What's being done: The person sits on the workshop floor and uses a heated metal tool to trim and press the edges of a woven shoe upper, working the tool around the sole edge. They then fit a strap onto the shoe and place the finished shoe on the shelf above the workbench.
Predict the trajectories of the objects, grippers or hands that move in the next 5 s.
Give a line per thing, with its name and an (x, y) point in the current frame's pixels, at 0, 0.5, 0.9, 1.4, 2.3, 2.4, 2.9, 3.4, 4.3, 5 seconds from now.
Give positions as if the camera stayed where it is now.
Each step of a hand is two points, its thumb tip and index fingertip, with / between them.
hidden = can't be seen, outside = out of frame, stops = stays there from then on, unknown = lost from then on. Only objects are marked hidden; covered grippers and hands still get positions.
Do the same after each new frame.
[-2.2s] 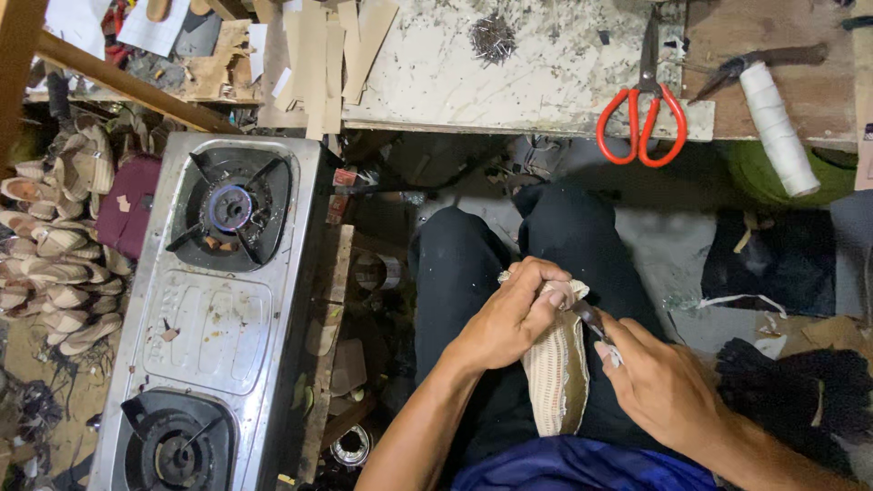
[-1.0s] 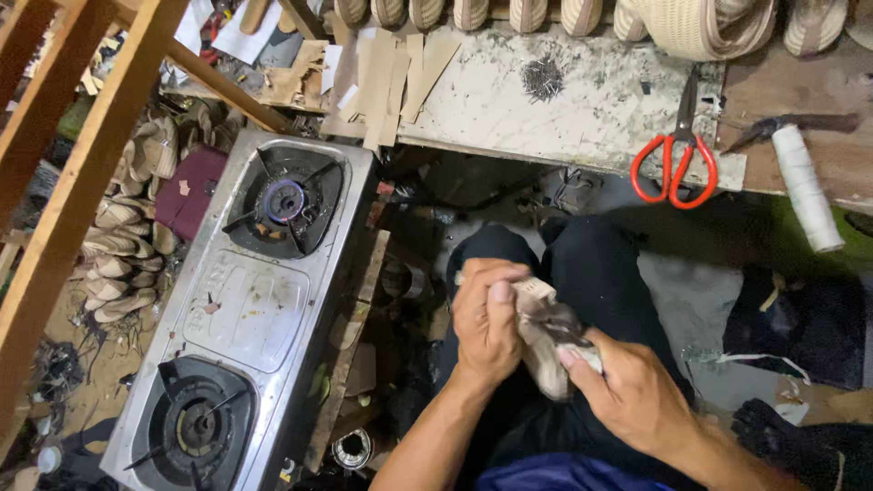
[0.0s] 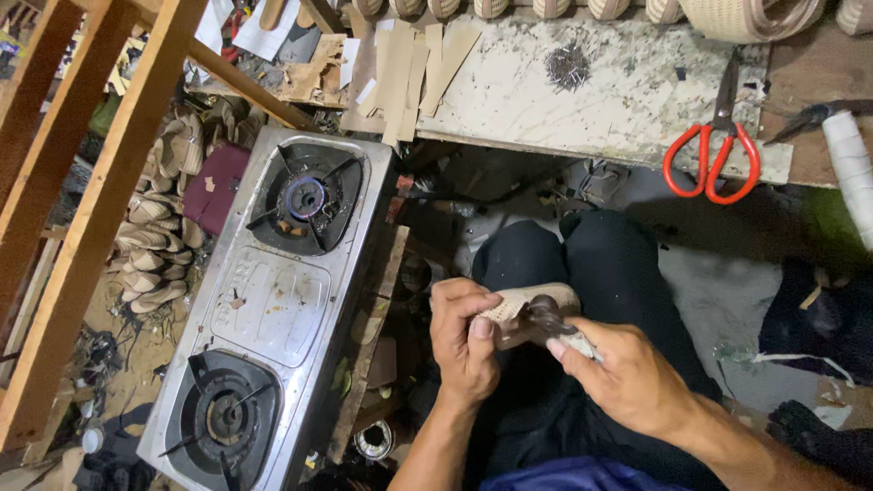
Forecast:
beige woven shoe on a last: (522, 311) (524, 291) (525, 290) (529, 297) (515, 304) (528, 303) (590, 282) (578, 283) stops
pincers with white-wrapped handles: (569, 336) (565, 324) (562, 321) (546, 346) (590, 408) (618, 427) (634, 393) stops
hammer with white-wrapped handle: (848, 166) (848, 166) (848, 166) (848, 166) hidden hidden hidden hidden hidden (635, 364)
left hand: (489, 315)/(496, 296) (497, 312)/(499, 280) (511, 307)/(505, 271) (503, 321)/(505, 291) (457, 322)/(468, 297) (455, 317)/(468, 293) (503, 296)/(519, 285) (522, 327)/(511, 280) (530, 322)/(512, 285) (530, 322)/(501, 270)
right hand: (556, 345)/(556, 336) (562, 341)/(549, 316) (579, 340)/(551, 282) (558, 373)/(541, 309) (596, 428)/(580, 383) (608, 434)/(594, 391) (529, 308)/(519, 289) (544, 315)/(519, 291) (752, 205)/(756, 184) (627, 358)/(623, 332)

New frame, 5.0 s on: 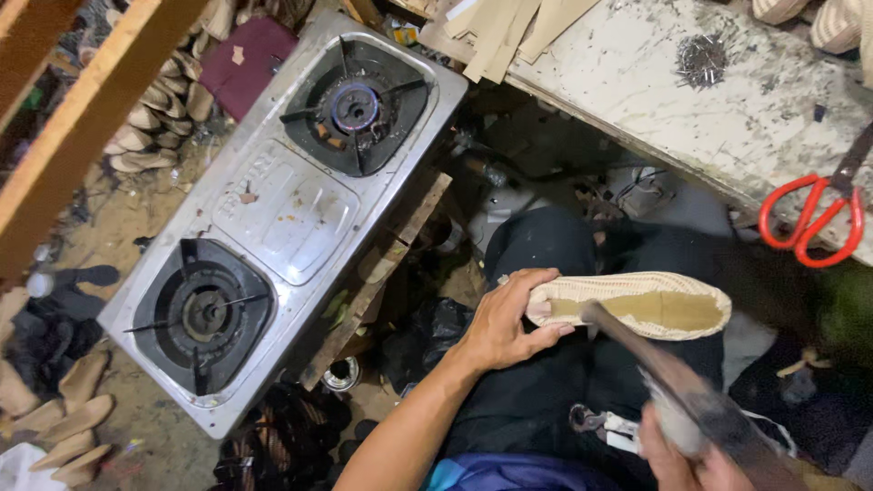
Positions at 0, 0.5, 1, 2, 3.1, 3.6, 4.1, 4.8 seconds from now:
beige woven shoe on a last: (629, 304) (627, 305) (631, 301) (643, 277) (666, 299) (664, 291) stops
hammer with white-wrapped handle: (678, 416) (722, 462) (691, 434) (653, 324) (798, 415) (721, 365) (757, 399) (786, 403)
left hand: (562, 331)/(550, 270) (564, 332)/(553, 272) (565, 325)/(556, 262) (569, 299)/(559, 245) (625, 292)/(643, 257) (612, 308)/(624, 262) stops
right hand: (648, 397)/(654, 371) (671, 397)/(675, 368) (644, 387)/(641, 360) (640, 356)/(657, 329) (735, 398)/(744, 390) (696, 398)/(714, 387) (705, 385)/(726, 355) (734, 407)/(743, 388)

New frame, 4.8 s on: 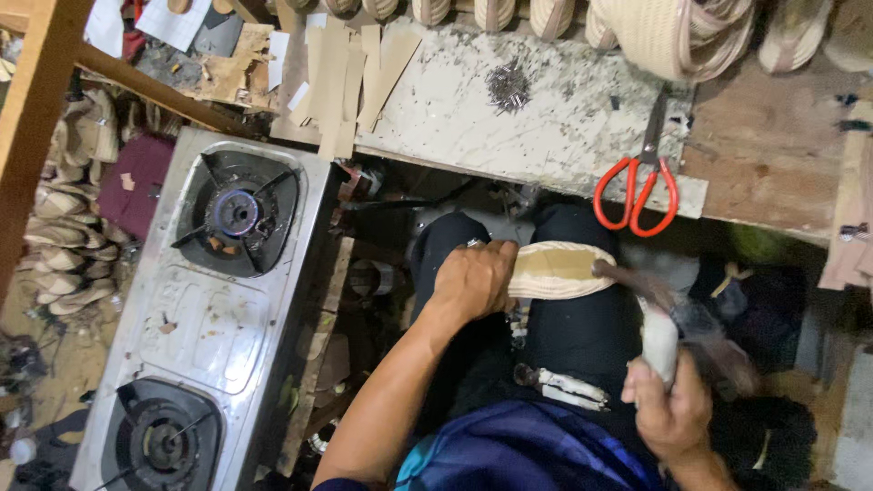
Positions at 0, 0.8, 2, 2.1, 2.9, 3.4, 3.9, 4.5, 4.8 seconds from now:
beige woven shoe on a last: (543, 270) (548, 297) (520, 269) (519, 272) (575, 363) (570, 354) (602, 360) (594, 289) (591, 276)
hammer with white-wrapped handle: (659, 341) (654, 348) (632, 293) (673, 264) (734, 214) stops
tan strap with metal buckle: hidden hidden hidden hidden hidden outside (663, 347) (342, 220) (290, 194)
left hand: (508, 298)/(503, 260) (521, 323)/(514, 285) (494, 309)/(499, 254) (498, 317)/(500, 257) (571, 424)/(548, 336) (534, 391)/(519, 334) (558, 371)/(569, 345) (325, 223)/(338, 223) (267, 190)/(282, 194)
right hand: (627, 355)/(635, 334) (640, 365)/(643, 350) (621, 310)/(637, 287) (652, 279)/(674, 260) (788, 237)/(825, 216) outside (687, 328)/(681, 304) (593, 314)/(584, 302) (583, 303)/(577, 285)

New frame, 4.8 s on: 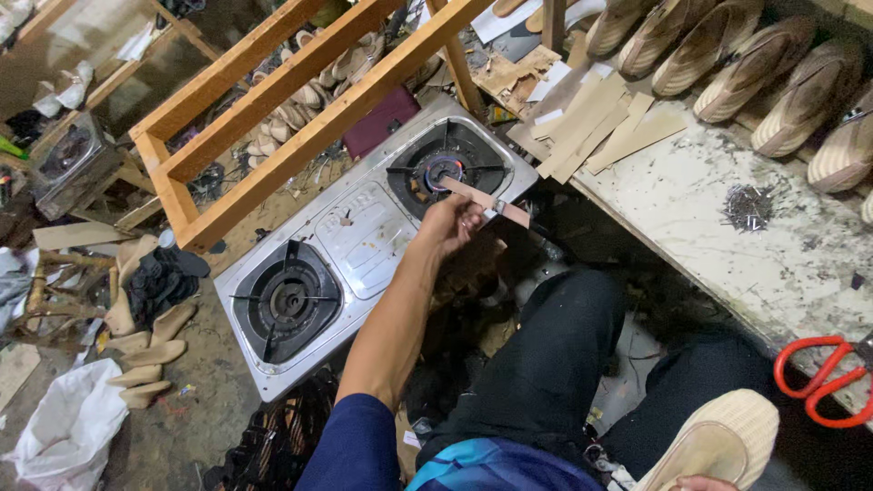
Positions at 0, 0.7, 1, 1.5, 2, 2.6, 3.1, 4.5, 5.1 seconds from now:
beige woven shoe on a last: (712, 447) outside outside outside outside outside outside outside outside
tan strap with metal buckle: (484, 200) (572, 353) (660, 486) outside outside outside outside outside outside
left hand: (471, 187)/(479, 197) (536, 328)/(539, 343) (621, 433)/(625, 453) (616, 473)/(613, 488) (617, 488)/outside outside outside outside outside
right hand: (682, 466)/(683, 444) outside outside outside outside outside outside outside outside

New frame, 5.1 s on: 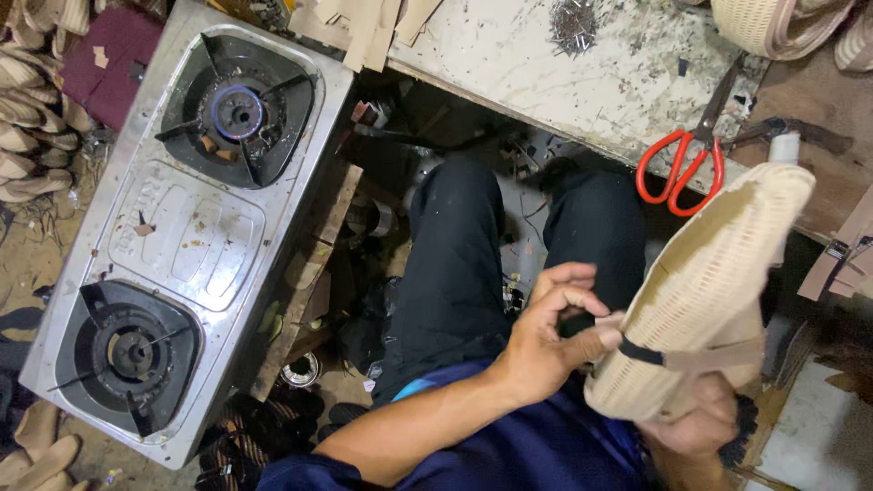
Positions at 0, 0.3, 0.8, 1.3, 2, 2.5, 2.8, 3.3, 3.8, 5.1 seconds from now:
beige woven shoe on a last: (698, 297) (652, 276) (560, 266) (529, 291) (518, 297) (512, 288) (511, 289) (511, 289) (523, 287) (540, 235)
hammer with white-wrapped handle: (784, 157) (784, 157) (784, 157) (784, 157) (784, 157) (784, 157) (784, 157) (784, 157) (784, 157) (781, 178)
tan strap with metal buckle: (696, 359) (651, 318) (561, 294) (508, 314) (515, 297) (503, 291) (498, 290) (499, 294) (494, 302) (498, 241)
left hand: (612, 342)/(601, 313) (582, 312)/(589, 290) (583, 342)/(553, 281) (517, 356)/(529, 287) (481, 289)/(529, 306) (469, 271)/(533, 301) (471, 269)/(536, 297) (474, 273)/(524, 302) (513, 309)/(503, 268) (506, 253)/(509, 224)
right hand: (708, 379)/(665, 314) (641, 343)/(671, 311) (548, 342)/(604, 300) (557, 336)/(554, 322) (567, 341)/(555, 336) (554, 319)/(540, 323) (547, 323)/(535, 330) (536, 327)/(531, 335) (522, 319)/(525, 327) (742, 191)/(775, 166)

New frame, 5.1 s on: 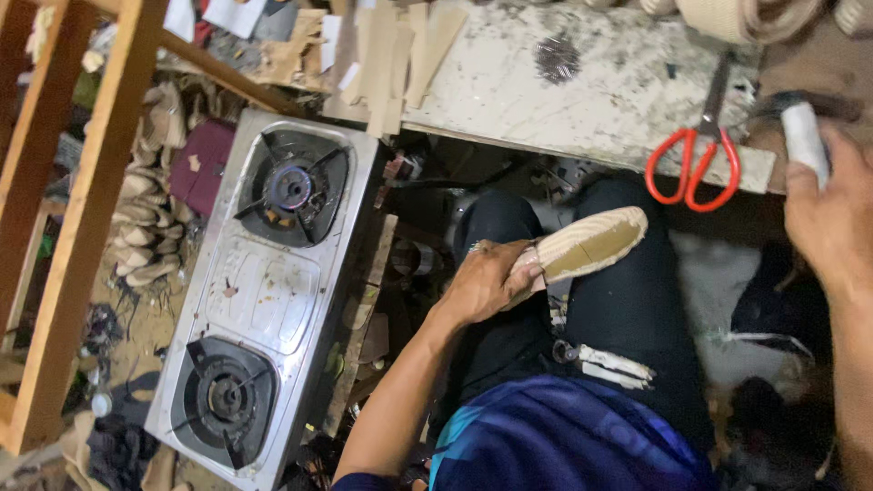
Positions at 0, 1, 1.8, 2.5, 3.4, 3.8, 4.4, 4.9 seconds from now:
hammer with white-wrapped handle: (808, 150) (644, 361) (676, 373) (605, 280) (643, 268) (640, 267) (639, 266) (631, 260)
tan strap with metal buckle: (536, 262) (543, 251) (542, 240) stops
thin beige strip: hidden hidden hidden hidden (405, 69) (290, 130) (285, 191) (533, 259)
left hand: (536, 270)/(537, 243) (537, 244)/(536, 246) (526, 281)/(505, 231) (523, 284)/(510, 231) (385, 107)/(386, 112) (295, 166)/(302, 170) (276, 235)/(284, 235) (472, 282)/(479, 263)
right hand: (790, 171)/(822, 139) (609, 347)/(613, 333) (616, 349)/(616, 313) (604, 300)/(615, 281) (630, 286)/(640, 265) (629, 283)/(639, 257) (622, 284)/(635, 262) (605, 274)/(629, 236)

